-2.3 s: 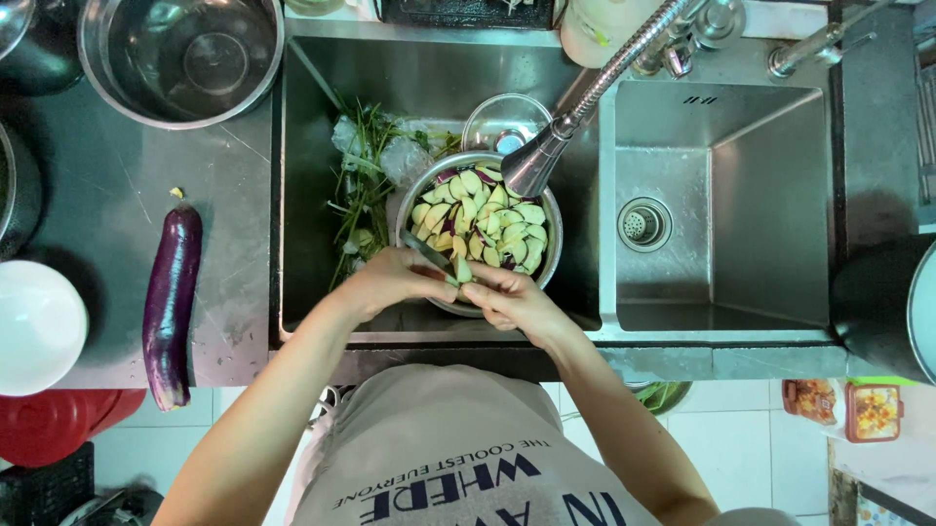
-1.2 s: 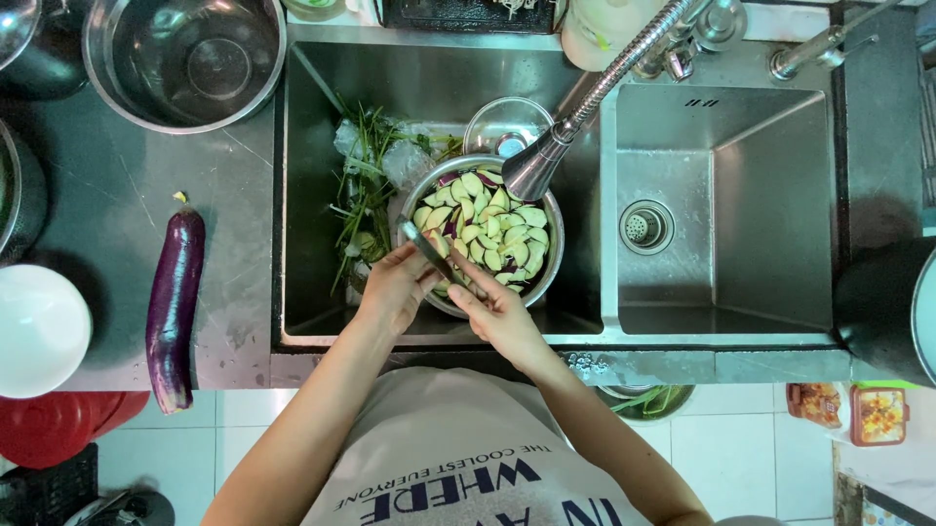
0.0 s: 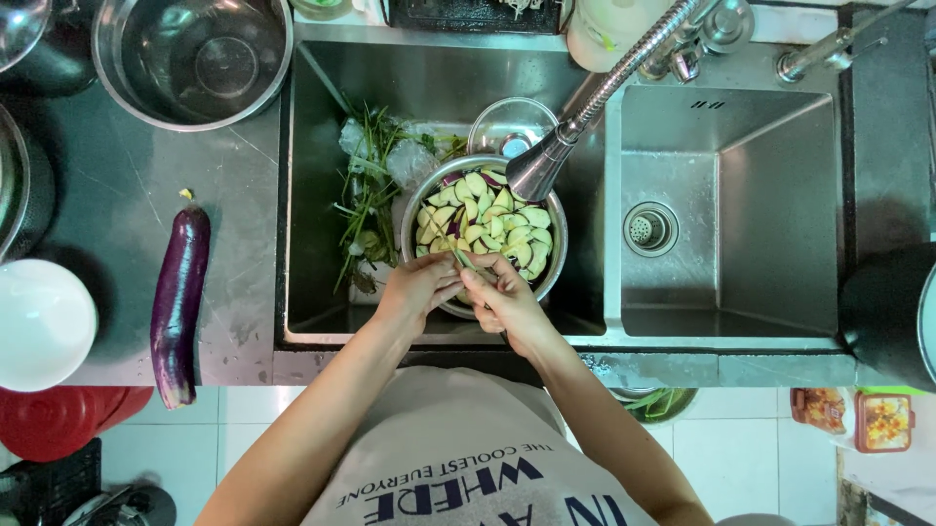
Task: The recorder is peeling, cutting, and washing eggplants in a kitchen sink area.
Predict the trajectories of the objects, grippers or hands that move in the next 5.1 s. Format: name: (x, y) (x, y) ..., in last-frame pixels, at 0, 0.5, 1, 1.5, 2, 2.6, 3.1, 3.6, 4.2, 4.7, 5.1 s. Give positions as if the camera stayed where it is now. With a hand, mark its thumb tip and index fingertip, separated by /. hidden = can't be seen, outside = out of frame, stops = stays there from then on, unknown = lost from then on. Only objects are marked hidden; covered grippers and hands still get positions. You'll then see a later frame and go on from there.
kitchen knife: (472, 273) (466, 270) (472, 262) (490, 250) (370, 282) (375, 269) (500, 254) (480, 253) (448, 250) (497, 246) (461, 263)
long purple eggplant half: (178, 304) (178, 304) (178, 304) (178, 304) (178, 304) (178, 304) (178, 304) (200, 300) (393, 291) (441, 296) (411, 290)
small eggplant piece: (458, 263) (454, 266) (463, 275) (468, 240) hidden hidden hidden hidden hidden hidden hidden
pile of eggplant slices: (484, 228) (484, 228) (484, 228) (484, 228) (484, 250) (475, 241) (487, 241) stops
left hand: (446, 262)/(453, 257) (446, 265)/(453, 261) (457, 284)/(457, 263) (467, 254)/(461, 229) (335, 263)/(348, 255) (348, 248)/(359, 243) (333, 255)/(325, 226) (232, 292)/(183, 229) (423, 283)/(406, 227) (444, 307)/(451, 250) (427, 286)/(426, 234)
right hand: (469, 273)/(466, 266) (465, 274)/(463, 268) (488, 270)/(487, 282) (501, 258)/(511, 237) (452, 301)/(447, 239) (489, 247)/(488, 217) (503, 270)/(492, 241) (482, 268)/(479, 242) (468, 284)/(468, 247) (501, 243)/(496, 229) (474, 290)/(485, 256)

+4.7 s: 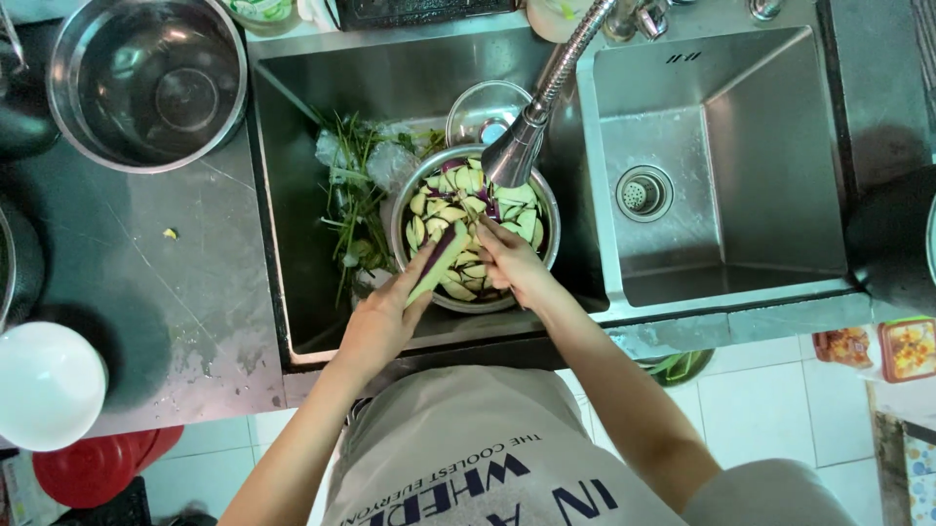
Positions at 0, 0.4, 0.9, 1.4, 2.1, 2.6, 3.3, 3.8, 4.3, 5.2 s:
kitchen knife: (480, 229) (442, 250) (445, 228) (434, 252) (468, 242) (435, 243) (450, 235) (444, 236) (471, 240) (456, 249)
long purple eggplant half: (418, 285) (391, 283) (409, 287) (383, 280) (405, 288) (397, 289) (402, 287) (399, 285) (383, 298) (382, 293)
left hand: (430, 296)/(427, 238) (412, 278)/(403, 227) (424, 292)/(426, 239) (403, 278)/(397, 228) (421, 296)/(431, 246) (416, 285)/(416, 237) (425, 289)/(428, 241) (416, 280)/(420, 231) (416, 259)/(396, 228) (429, 257)/(394, 226)
right hand: (483, 226)/(478, 213) (457, 275)/(467, 241) (456, 252)/(460, 230) (450, 274)/(462, 242) (472, 241)/(467, 251) (447, 267)/(457, 239) (445, 243)/(451, 228) (449, 255)/(454, 225) (474, 241)/(462, 239) (460, 260)/(461, 244)

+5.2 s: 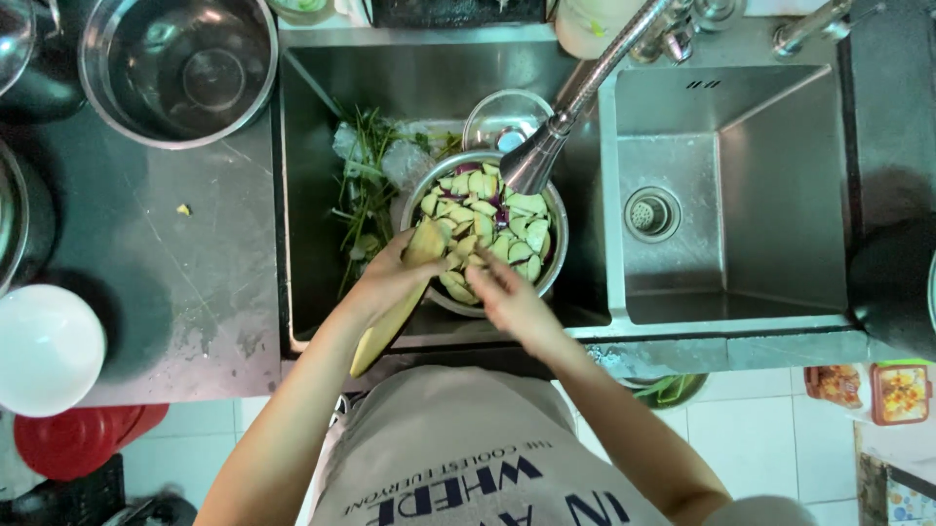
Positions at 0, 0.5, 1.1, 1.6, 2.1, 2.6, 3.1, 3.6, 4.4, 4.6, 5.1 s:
kitchen knife: (471, 257) (447, 245) (451, 261) (466, 232) (452, 269) (482, 252) (451, 262) (474, 255) (477, 245) (478, 246) (451, 273)
long purple eggplant half: (398, 297) (404, 297) (400, 283) (415, 303) (399, 285) (411, 288) (404, 291) (403, 290) (430, 314) (421, 295) (404, 290)
left hand: (444, 264)/(411, 231) (443, 272)/(421, 242) (431, 254)/(410, 228) (450, 288)/(443, 258) (431, 255)/(414, 234) (450, 272)/(434, 244) (443, 267)/(424, 239) (440, 267)/(420, 241) (455, 294)/(455, 266) (447, 261)/(433, 237) (436, 267)/(423, 242)
right hand: (475, 268)/(476, 252) (461, 268)/(470, 239) (468, 292)/(477, 256) (474, 247)/(460, 247) (469, 299)/(477, 269) (488, 258)/(475, 255) (463, 285)/(468, 262) (481, 262)/(479, 245) (480, 253)/(469, 254) (490, 254)/(477, 248) (468, 295)/(474, 265)

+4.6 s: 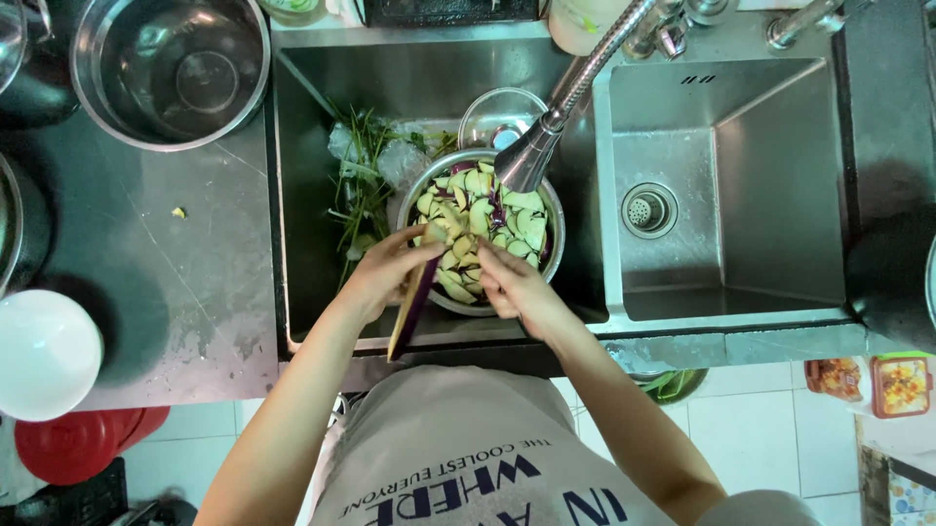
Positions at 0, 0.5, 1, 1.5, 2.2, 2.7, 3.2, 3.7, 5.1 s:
kitchen knife: (474, 243) (447, 270) (461, 247) (446, 268) (467, 254) (495, 212) (488, 224) (440, 247) (444, 260)
long purple eggplant half: (417, 292) (400, 287) (424, 314) (399, 285) (420, 304) (376, 285) (356, 280) (398, 251) (402, 262)
left hand: (443, 257)/(428, 234) (432, 263)/(419, 238) (456, 294)/(464, 273) (430, 269)/(417, 247) (457, 292)/(457, 289) (403, 252)/(392, 236) (358, 230)/(366, 245) (427, 252)/(408, 215) (433, 258)/(419, 232)
right hand: (486, 250)/(473, 245) (464, 292)/(470, 261) (471, 252)/(457, 251) (464, 295)/(472, 266) (470, 264)/(468, 279) (492, 223)/(485, 224) (489, 242)/(487, 244) (460, 274)/(459, 249) (458, 284)/(457, 267)

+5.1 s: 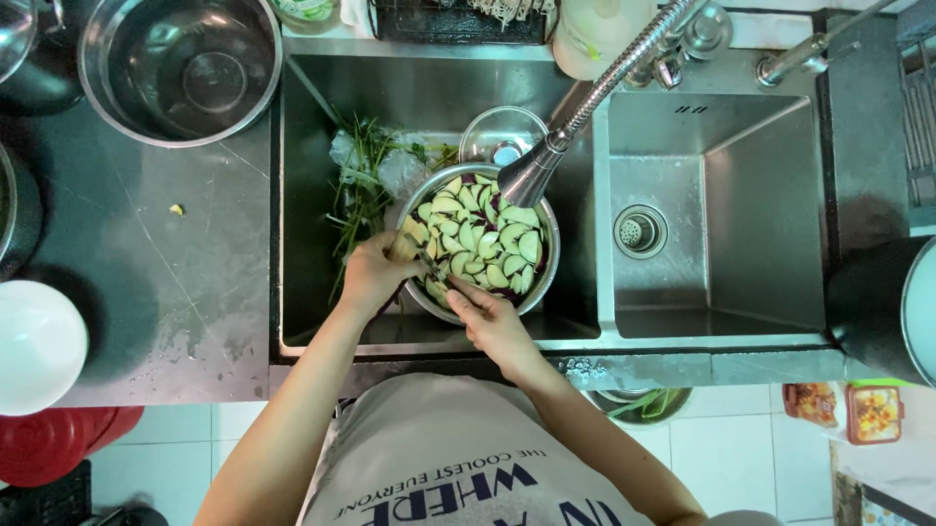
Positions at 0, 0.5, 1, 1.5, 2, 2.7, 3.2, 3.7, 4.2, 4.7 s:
kitchen knife: (436, 272) (450, 264) (461, 272) (400, 242) (344, 274) (328, 249) (324, 248) (332, 244) (369, 230) (465, 245)
long purple eggplant half: (393, 272) (405, 292) (410, 317) (386, 287) (335, 308) (326, 292) (322, 292) (329, 289) (362, 272) (420, 283)
pile of eggplant slices: (478, 240) (478, 240) (478, 240) (478, 240) (482, 253) (479, 247) (484, 249) (483, 259) (468, 252) (474, 246)
left hand: (425, 270)/(412, 243) (438, 287)/(427, 249) (441, 321)/(449, 289) (412, 252)/(394, 233) (349, 271)/(328, 252) (337, 256)/(312, 240) (333, 254)/(309, 235) (344, 253)/(319, 232) (375, 233)/(351, 218) (426, 232)/(424, 227)
right hand: (450, 296)/(448, 280) (460, 280)/(451, 264) (466, 277)/(457, 277) (418, 295)/(430, 247) (446, 289)/(472, 220) (486, 296)/(482, 229) (491, 259)/(497, 246) (470, 284)/(463, 239) (492, 241)/(496, 210) (464, 269)/(461, 248)

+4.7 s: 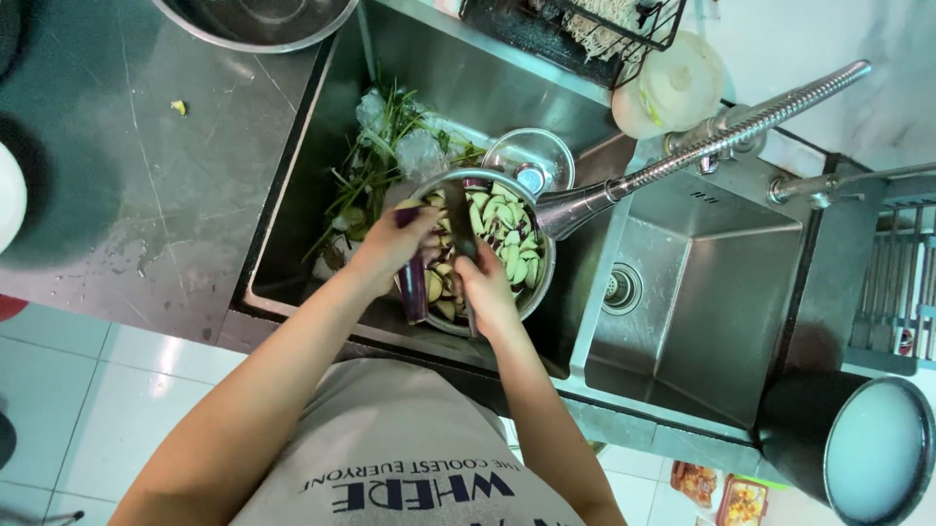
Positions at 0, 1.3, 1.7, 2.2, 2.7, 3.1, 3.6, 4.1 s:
kitchen knife: (464, 241) (447, 257) (467, 262) (444, 274) (449, 266) (466, 260) (488, 262) (448, 253)
long purple eggplant half: (411, 263) (407, 242) (433, 285) (411, 241) (414, 244) (432, 262) (431, 243) (423, 257)
left hand: (436, 216)/(433, 210) (425, 263)/(412, 220) (431, 305)/(432, 257) (428, 262)/(412, 225) (430, 267)/(419, 227) (437, 288)/(439, 243) (440, 270)/(434, 222) (436, 284)/(427, 243)
right hand: (456, 263)/(457, 242) (460, 293)/(460, 262) (473, 261)/(467, 261) (455, 307)/(465, 278) (452, 289)/(459, 263) (473, 275)/(461, 258) (489, 269)/(495, 256) (455, 285)/(467, 257)

